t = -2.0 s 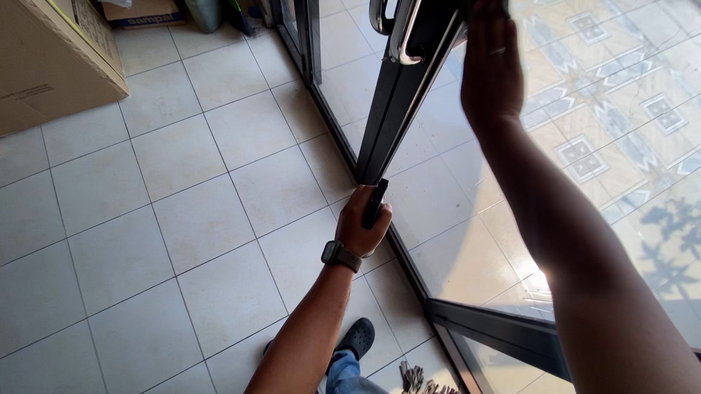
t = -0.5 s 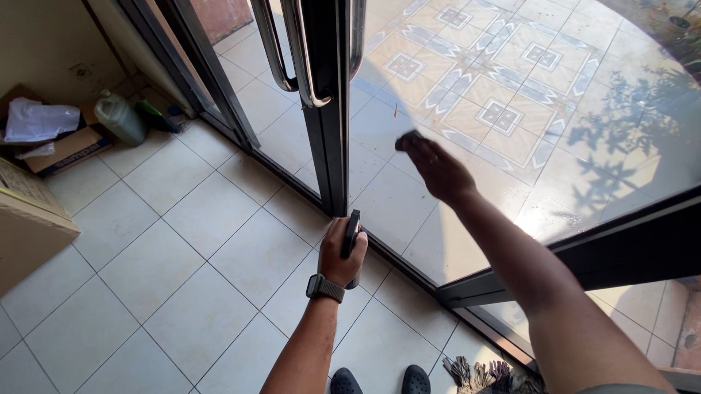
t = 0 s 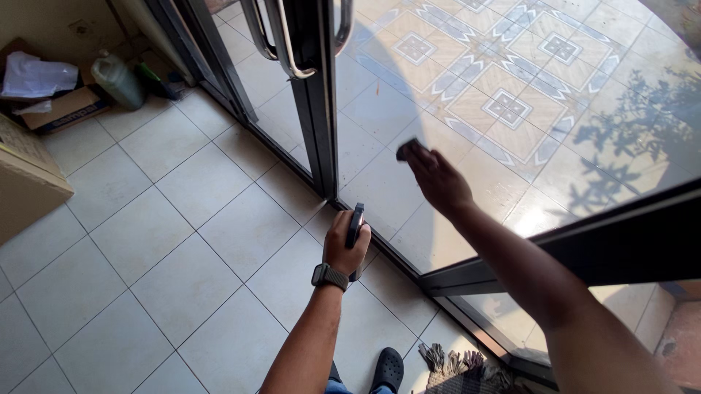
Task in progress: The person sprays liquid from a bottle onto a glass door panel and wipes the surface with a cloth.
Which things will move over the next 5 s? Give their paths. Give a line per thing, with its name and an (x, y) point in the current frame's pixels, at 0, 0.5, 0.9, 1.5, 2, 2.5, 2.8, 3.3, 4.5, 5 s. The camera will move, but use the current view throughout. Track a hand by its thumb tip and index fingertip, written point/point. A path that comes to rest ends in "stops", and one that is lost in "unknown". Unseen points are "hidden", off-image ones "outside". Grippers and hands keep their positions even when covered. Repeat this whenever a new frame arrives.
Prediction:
spray bottle with black trigger head: (355, 234) (396, 237) (384, 256) (385, 191) (356, 156) (393, 138) (397, 137) (382, 122) (382, 153) (374, 151)
dark grey cloth: (412, 151) (448, 101) (446, 203) (551, 73) (582, 54) (512, 196) (559, 136) (576, 177) (466, 236) (466, 225)
left hand: (363, 224)/(361, 224) (406, 226)/(401, 222) (393, 245)/(387, 242) (402, 181)/(399, 173) (372, 150)/(372, 143) (410, 142)/(417, 133) (411, 142)/(418, 134) (392, 132)/(401, 129) (389, 162)/(394, 160) (382, 161)/(387, 159)
right hand: (423, 175)/(411, 155) (461, 133)/(447, 101) (466, 228)/(453, 210) (541, 121)/(538, 79) (555, 100)/(562, 53) (485, 182)/(526, 191) (505, 127)/(557, 122) (544, 167)/(593, 185) (462, 229)/(472, 247) (463, 221)/(473, 237)

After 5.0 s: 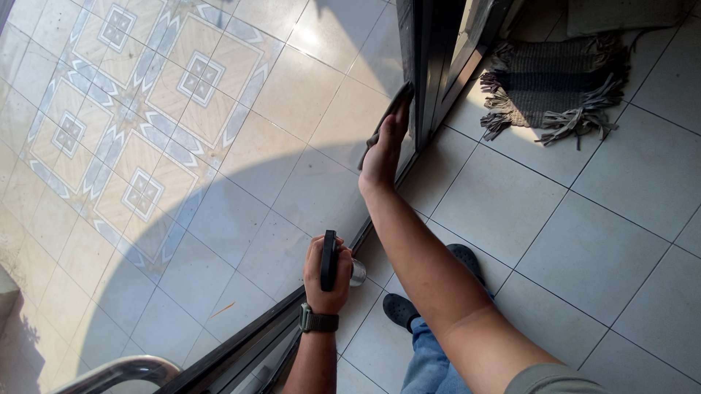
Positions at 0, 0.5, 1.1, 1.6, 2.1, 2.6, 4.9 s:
spray bottle with black trigger head: (335, 264) (332, 283) (304, 372) (297, 372) (311, 319) (313, 290) (366, 376)
dark grey cloth: (392, 115) (396, 116) (213, 278) (352, 231) (339, 73) (361, 155) (272, 250)
left hand: (345, 250)/(339, 243) (341, 269)/(337, 262) (317, 347)/(310, 334) (307, 355)/(299, 347) (321, 304)/(315, 297) (318, 275)/(313, 269) (347, 365)/(336, 366)
right hand: (392, 121)/(404, 102) (396, 130)/(407, 113) (212, 327)/(210, 281) (352, 223)/(369, 206) (342, 118)/(362, 53) (370, 138)/(364, 137) (289, 221)/(267, 261)

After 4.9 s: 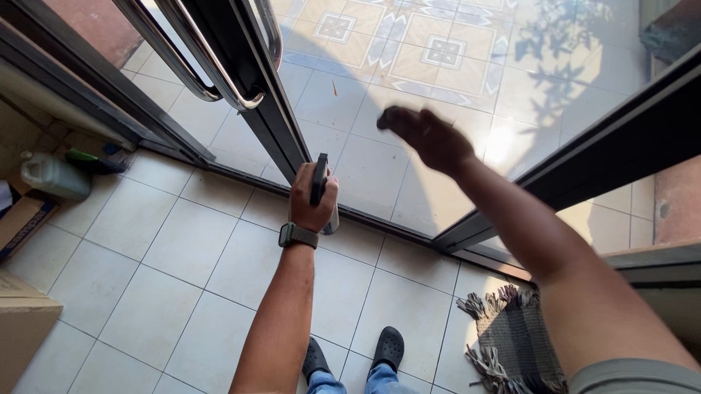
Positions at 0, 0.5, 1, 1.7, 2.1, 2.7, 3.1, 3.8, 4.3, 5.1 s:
spray bottle with black trigger head: (322, 192) (328, 183) (315, 205) (306, 182) (311, 143) (331, 181) (379, 190) (423, 196) (412, 194) (439, 203)
dark grey cloth: (394, 118) (460, 57) (323, 76) (389, 7) (438, 95) (491, 186) (489, 206) (498, 222) (442, 216) (527, 207)
left hand: (330, 176)/(326, 170) (335, 166)/(330, 163) (322, 192)/(315, 190) (311, 170)/(305, 168) (322, 135)/(318, 127) (344, 185)/(349, 176) (391, 194)/(398, 188) (430, 202)/(436, 198) (420, 200)/(424, 198) (447, 209)/(453, 203)
right hand: (413, 127)/(389, 115) (490, 70)/(456, 58) (350, 93)/(320, 74) (420, 26)/(394, 12) (537, 44)/(574, 15) (500, 187)/(517, 198) (493, 208)/(505, 221) (500, 222)/(508, 231) (455, 217)/(453, 222) (537, 199)/(539, 209)

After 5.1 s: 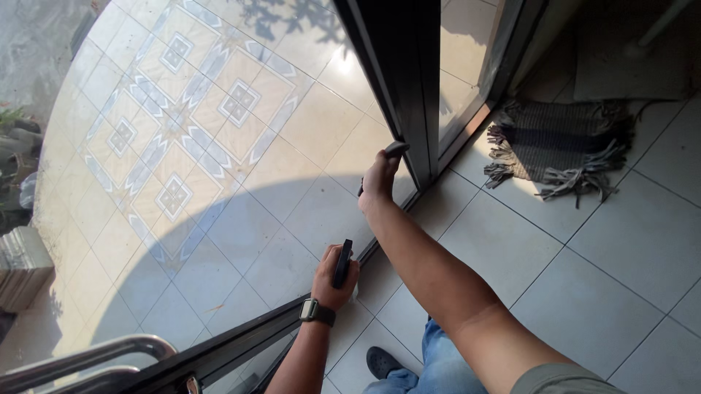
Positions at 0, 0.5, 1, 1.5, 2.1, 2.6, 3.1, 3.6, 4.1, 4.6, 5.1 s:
spray bottle with black trigger head: (344, 269) (246, 360) outside outside (530, 145) (583, 68) outside hidden hidden hidden hidden
dark grey cloth: (386, 160) (232, 167) (305, 198) (354, 220) (555, 78) (596, 11) (544, 34) outside outside outside outside
left hand: (353, 263)/(349, 252) (254, 354)/(237, 346) outside outside/(279, 392) (543, 110)/(511, 98) (624, 5)/outside outside unknown
right hand: (380, 152)/(392, 145) (242, 178)/(205, 199) (156, 108)/(102, 97) (358, 218)/(330, 213) (563, 18)/(520, 58) outside (579, 4)/(517, 1) outside outside outside outside

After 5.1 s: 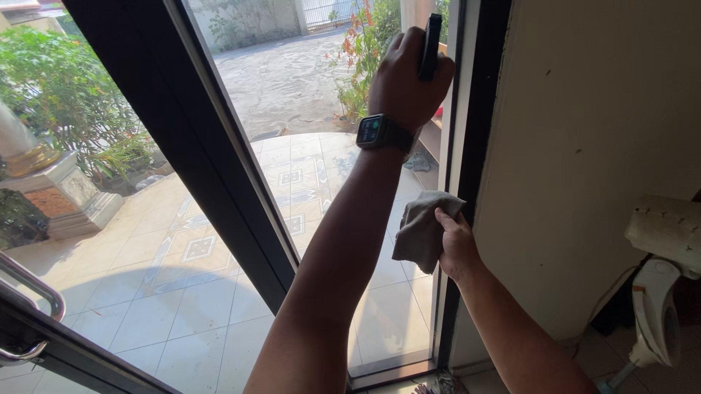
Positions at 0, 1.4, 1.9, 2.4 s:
spray bottle with black trigger head: (421, 82) (387, 168) (268, 195) (246, 157)
dark grey cloth: (425, 229) (444, 235) (426, 212) (425, 62)
left hand: (442, 57)/(426, 54) (399, 154)/(389, 153) (269, 171)/(265, 171) (244, 132)/(245, 131)
right hand: (440, 209)/(437, 199) (458, 216)/(455, 208) (442, 199)/(444, 188) (403, 93)/(423, 61)

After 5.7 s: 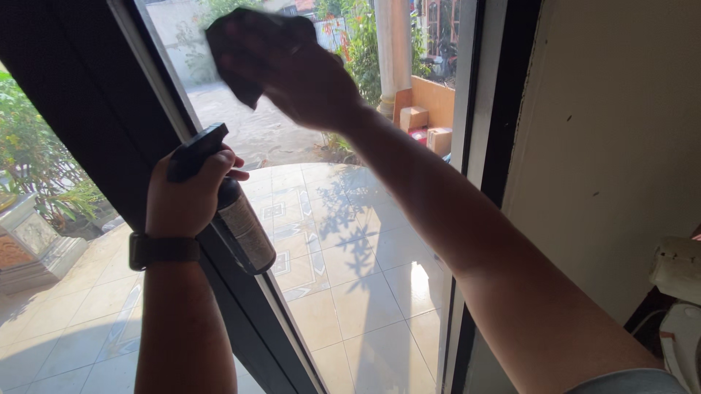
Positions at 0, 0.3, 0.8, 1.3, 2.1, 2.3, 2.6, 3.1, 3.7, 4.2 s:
spray bottle with black trigger head: (225, 199) (223, 202) (230, 201) (227, 199) (219, 200) (217, 200) (224, 202) (223, 204) (225, 204) (215, 212)
dark grey cloth: (257, 53) (334, 88) (440, 137) (308, 115) (325, 92) (312, 198) (359, 122) (226, 78) (282, 183) hidden
left hand: (226, 154)/(232, 154) (218, 159)/(226, 156) (229, 162)/(238, 159) (232, 160)/(240, 159) (223, 165)/(231, 162) (219, 164)/(228, 163) (229, 165)/(236, 165) (228, 167)/(237, 165) (228, 165)/(237, 163) (216, 176)/(227, 173)

